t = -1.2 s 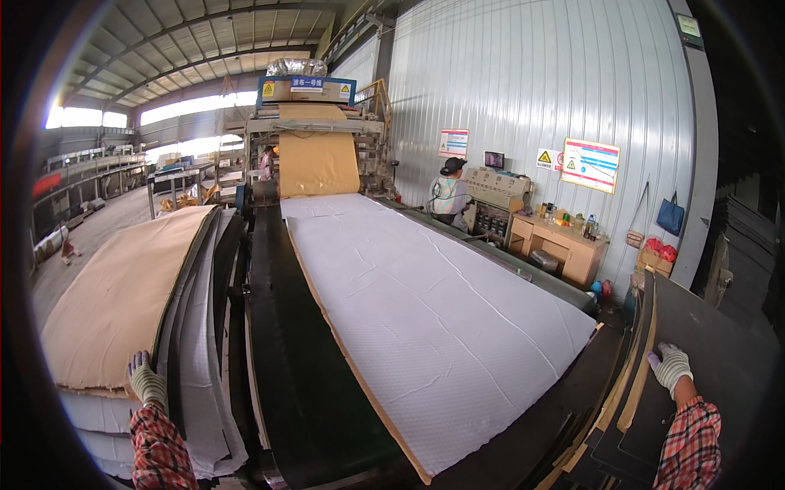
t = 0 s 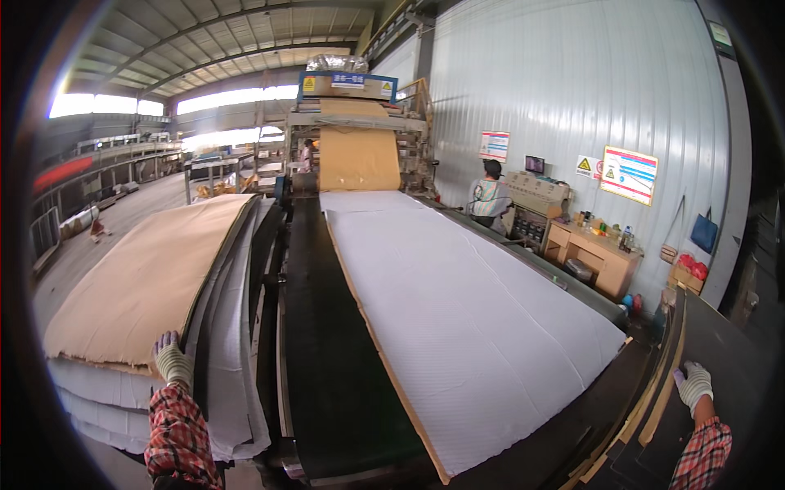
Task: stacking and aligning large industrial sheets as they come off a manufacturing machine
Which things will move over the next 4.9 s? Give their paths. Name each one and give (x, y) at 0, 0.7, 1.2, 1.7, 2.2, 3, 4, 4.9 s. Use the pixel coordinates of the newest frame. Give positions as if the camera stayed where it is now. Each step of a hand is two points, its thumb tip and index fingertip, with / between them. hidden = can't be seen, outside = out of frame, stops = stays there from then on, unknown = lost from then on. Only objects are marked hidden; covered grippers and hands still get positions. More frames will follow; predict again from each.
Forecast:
left hand: (190, 346)/(175, 334) (213, 374)/(201, 354) outside outside stops

